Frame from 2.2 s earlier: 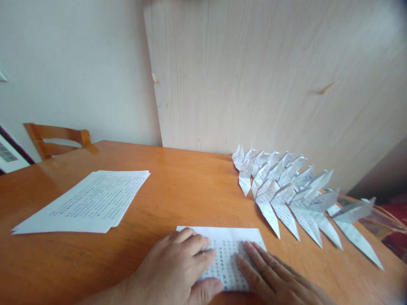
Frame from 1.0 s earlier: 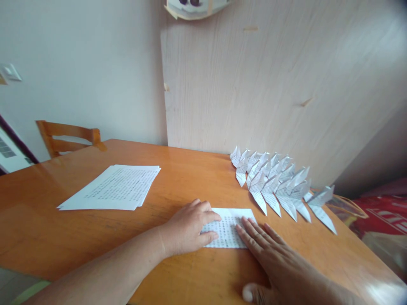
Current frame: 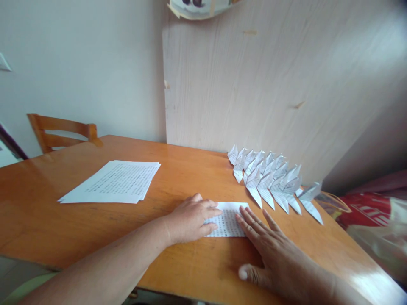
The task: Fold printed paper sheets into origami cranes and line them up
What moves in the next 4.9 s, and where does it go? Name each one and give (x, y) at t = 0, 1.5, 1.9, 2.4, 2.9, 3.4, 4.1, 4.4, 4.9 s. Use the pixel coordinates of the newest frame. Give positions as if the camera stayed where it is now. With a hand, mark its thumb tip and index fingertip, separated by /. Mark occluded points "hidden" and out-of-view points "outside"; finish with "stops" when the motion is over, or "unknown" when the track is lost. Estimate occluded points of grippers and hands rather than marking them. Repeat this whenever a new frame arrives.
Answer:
left hand: (217, 227)/(223, 215) (216, 227)/(223, 214) (216, 227)/(222, 215) (215, 224)/(223, 215) (209, 218)/(223, 215) stops
right hand: (244, 278)/(239, 218) (270, 286)/(263, 231) (242, 286)/(236, 232) (219, 288)/(219, 236) (213, 282)/(213, 248) (199, 284)/(199, 253) outside/(178, 237) outside/(188, 241) (220, 284)/(225, 244)

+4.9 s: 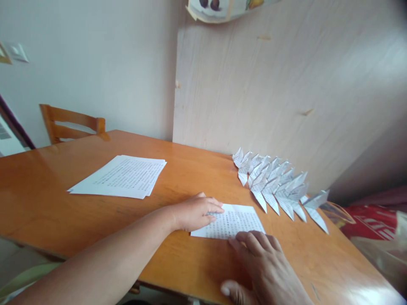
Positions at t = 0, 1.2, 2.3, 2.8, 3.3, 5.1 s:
folded printed paper sheet: (229, 221) (228, 222) (231, 223) (228, 222) (228, 221) (222, 245)
left hand: (216, 219)/(226, 215) (215, 219)/(226, 214) (216, 220)/(225, 214) (215, 219)/(226, 214) (215, 219)/(226, 213) (217, 246)/(223, 228)
right hand: (225, 285)/(231, 245) (262, 266)/(263, 245) (172, 298)/(188, 240) (221, 277)/(227, 244) (265, 266)/(264, 244) unknown

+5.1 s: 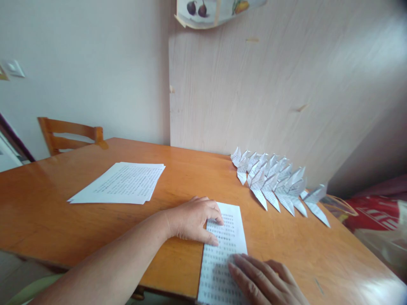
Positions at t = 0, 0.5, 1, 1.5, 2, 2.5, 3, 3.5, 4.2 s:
folded printed paper sheet: (224, 246) (227, 228) (229, 220) (226, 233) (229, 228) (230, 222) (230, 221) (224, 221) (221, 222)
left hand: (219, 247)/(224, 228) (221, 213)/(224, 219) (221, 200)/(220, 194) (216, 196)/(223, 207) (209, 240)/(221, 222) (216, 194)/(220, 206) (219, 222)/(221, 193) (213, 223)/(227, 207) (215, 227)/(217, 196)

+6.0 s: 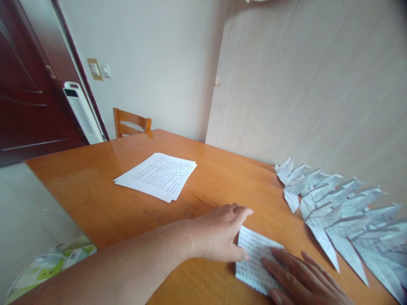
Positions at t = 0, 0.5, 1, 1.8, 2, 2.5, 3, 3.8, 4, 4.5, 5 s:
folded printed paper sheet: (259, 260) (264, 260) (265, 262) (266, 262) (265, 262) (265, 265) (263, 266) stops
left hand: (250, 261)/(254, 213) (253, 273)/(258, 273) (254, 268)/(264, 271) (255, 268)/(273, 270) (255, 271)/(272, 268) (252, 287)/(268, 264) (251, 286)/(269, 264) (248, 286)/(267, 262) (249, 286)/(268, 263) (252, 286)/(267, 264) (248, 270)/(264, 260)

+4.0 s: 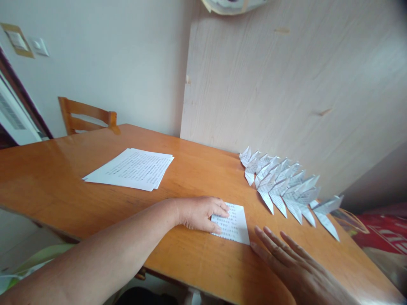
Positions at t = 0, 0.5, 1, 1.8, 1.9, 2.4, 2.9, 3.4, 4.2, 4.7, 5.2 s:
left hand: (220, 236)/(232, 220) (222, 236)/(232, 220) (220, 228)/(230, 219) (220, 226)/(231, 222) (220, 226)/(232, 222) (220, 226)/(232, 222) (220, 226)/(231, 223) (219, 228)/(231, 221) (220, 236)/(233, 224) (218, 234)/(232, 220) (218, 233)/(234, 222)
right hand: (274, 302)/(263, 244) (239, 259)/(229, 246) (227, 256)/(219, 243) (224, 259)/(211, 237) (223, 259)/(210, 237) (222, 264)/(211, 237) (225, 265)/(214, 238) (224, 270)/(216, 239) (228, 283)/(225, 247) (248, 280)/(245, 249) (258, 277)/(252, 246)

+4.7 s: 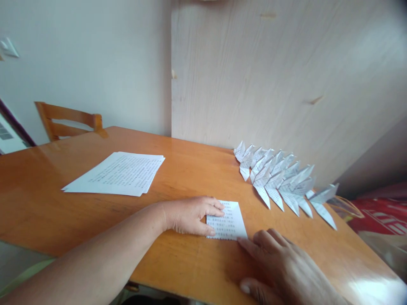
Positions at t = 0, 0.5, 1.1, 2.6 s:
folded printed paper sheet: (226, 220) (226, 220) (225, 215) (208, 203)
left hand: (214, 236)/(228, 219) (213, 235)/(229, 222) (214, 206)/(228, 201) (200, 186)/(205, 184)
right hand: (247, 283)/(242, 249) (256, 278)/(250, 245) (241, 239)/(232, 208) (224, 220)/(219, 198)

